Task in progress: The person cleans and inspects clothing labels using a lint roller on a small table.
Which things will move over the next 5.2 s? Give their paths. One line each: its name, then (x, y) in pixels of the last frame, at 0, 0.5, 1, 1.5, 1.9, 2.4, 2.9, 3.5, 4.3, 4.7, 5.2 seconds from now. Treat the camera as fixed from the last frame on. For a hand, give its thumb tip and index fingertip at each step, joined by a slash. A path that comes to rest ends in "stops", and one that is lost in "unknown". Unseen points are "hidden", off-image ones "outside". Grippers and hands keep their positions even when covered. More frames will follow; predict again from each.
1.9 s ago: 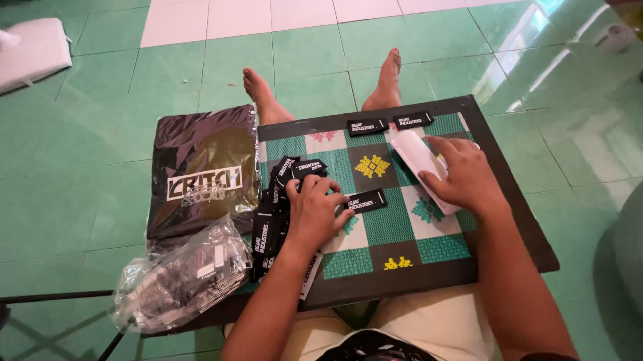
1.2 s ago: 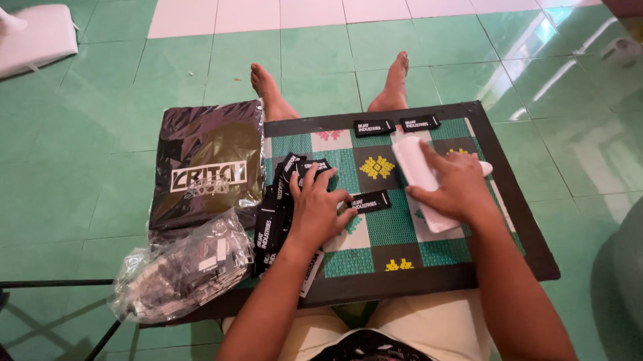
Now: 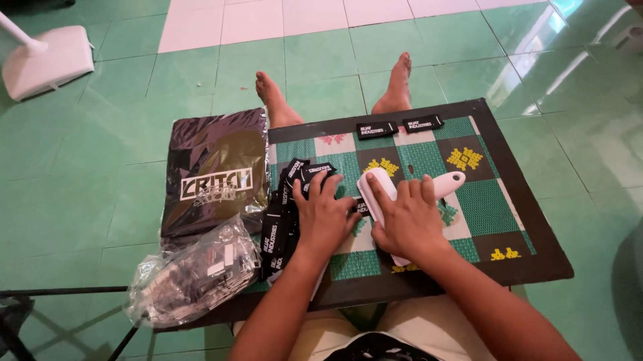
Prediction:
white lint roller: (390, 215) (401, 212) (393, 209) (399, 209) (425, 200) (387, 215) (406, 213) (427, 202) (391, 217) (407, 213) (426, 203)
right hand: (378, 225)/(370, 175) (392, 223)/(385, 176) (381, 216)/(370, 177) (383, 216)/(375, 180) (407, 204)/(402, 166) (369, 217)/(364, 181) (389, 216)/(381, 182) (410, 202)/(407, 166) (374, 215)/(364, 184) (390, 212)/(381, 180) (411, 198)/(403, 161)

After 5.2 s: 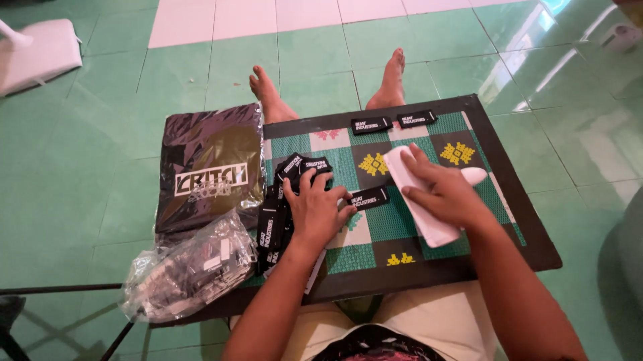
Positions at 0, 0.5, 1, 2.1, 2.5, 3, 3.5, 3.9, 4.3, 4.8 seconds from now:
white lint roller: (422, 196) (387, 202) (383, 212) (387, 211) (400, 207) (412, 205) (388, 210) (381, 211) (386, 210) (393, 210)
right hand: (407, 190)/(399, 154) (374, 195)/(368, 162) (367, 210)/(358, 179) (374, 204)/(361, 181) (387, 204)/(375, 176) (399, 204)/(388, 174) (372, 206)/(364, 176) (366, 207)/(354, 181) (373, 204)/(360, 179) (379, 201)/(366, 178)

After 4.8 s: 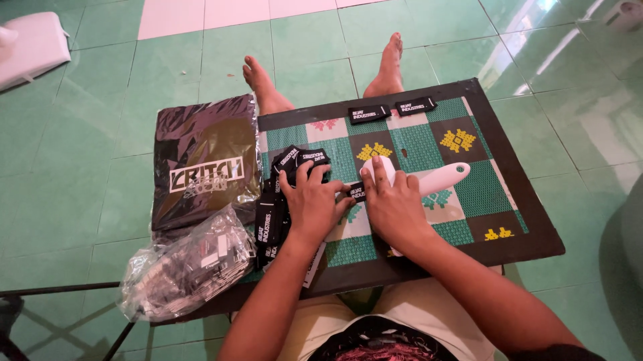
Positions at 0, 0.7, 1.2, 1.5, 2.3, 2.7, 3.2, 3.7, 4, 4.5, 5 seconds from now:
white lint roller: (391, 203) (405, 202) (412, 200) (417, 199) (448, 188) stops
black clothing label with white text: (362, 191) (362, 191) (362, 191) (362, 191) (363, 190) (362, 191) (362, 193) (352, 176) (356, 175) (351, 172) (351, 179)
left hand: (348, 202)/(344, 191) (348, 202)/(344, 191) (349, 201)/(345, 191) (349, 202)/(345, 191) (350, 203)/(346, 191) (350, 203)/(344, 189) (350, 203)/(347, 189) (338, 173)/(338, 172) (334, 172)/(337, 171) (328, 169)/(332, 168) (351, 183)/(349, 174)
right hand: (378, 193)/(364, 169) (391, 194)/(376, 169) (401, 193)/(386, 167) (405, 193)/(389, 167) (374, 199)/(369, 178) (378, 195)/(372, 173) (375, 193)/(380, 182) (372, 173)/(376, 155) (374, 178)/(387, 164) (372, 179)/(373, 163) (371, 184)/(371, 166)

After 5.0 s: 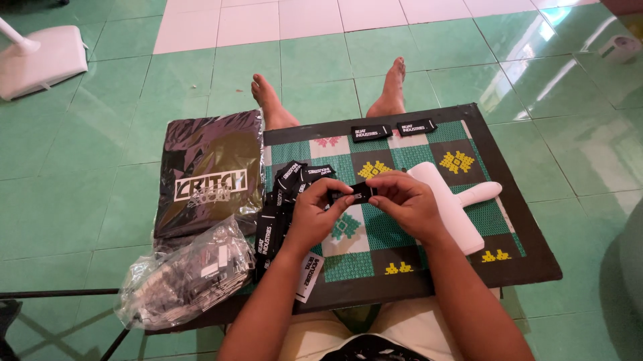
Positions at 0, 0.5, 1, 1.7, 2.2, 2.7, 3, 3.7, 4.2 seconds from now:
left hand: (352, 198)/(350, 190) (351, 205)/(347, 183) (350, 207)/(342, 178) (333, 183)/(339, 181) (333, 185)/(340, 195) (333, 184)/(338, 188) (331, 183)/(336, 190) (334, 182)/(337, 188) (336, 183)/(339, 189)

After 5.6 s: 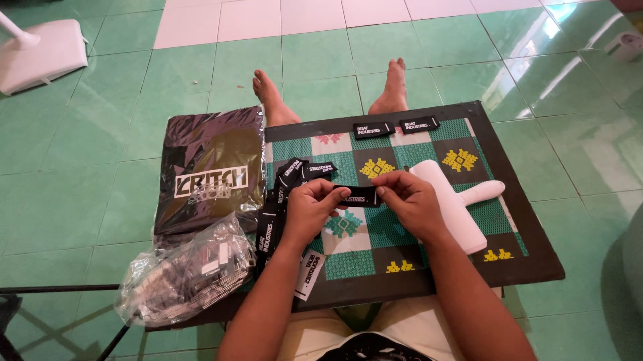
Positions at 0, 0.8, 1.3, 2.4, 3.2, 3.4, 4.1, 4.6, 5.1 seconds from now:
black clothing label with white text: (357, 197) (357, 198) (357, 199) (356, 194) (355, 186) (356, 185) (359, 181) (358, 186) (355, 202)
left hand: (348, 190)/(344, 191) (354, 193)/(353, 183) (352, 193)/(351, 186) (337, 184)/(341, 179) (344, 193)/(341, 171) (341, 197)/(340, 172) (339, 189)/(342, 187) (335, 191)/(336, 167) (355, 198)/(358, 194)
right hand: (378, 189)/(374, 180) (371, 195)/(371, 187) (371, 193)/(371, 187) (374, 192)/(375, 177) (375, 199)/(375, 177) (377, 197)/(377, 176) (380, 194)/(381, 170) (378, 199)/(377, 175) (374, 211)/(371, 190)

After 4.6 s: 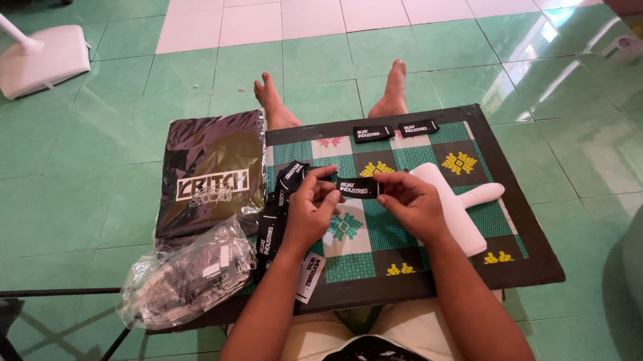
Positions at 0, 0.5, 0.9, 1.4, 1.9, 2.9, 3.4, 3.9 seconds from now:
black clothing label with white text: (358, 188) (355, 204) (354, 201) (351, 196) (353, 193) (352, 190) (353, 190) (358, 191)
left hand: (335, 193)/(335, 169) (355, 200)/(358, 196) (344, 192)/(347, 205) (333, 183)/(338, 201) (341, 188)/(342, 184) (331, 180)/(332, 186) (335, 181)/(335, 181) (336, 182)/(340, 187)
right hand: (377, 200)/(377, 177) (373, 212)/(370, 192) (376, 204)/(372, 186) (374, 206)/(373, 183) (375, 203)/(373, 181) (374, 201)/(372, 180) (378, 194)/(376, 180) (377, 191)/(378, 175)

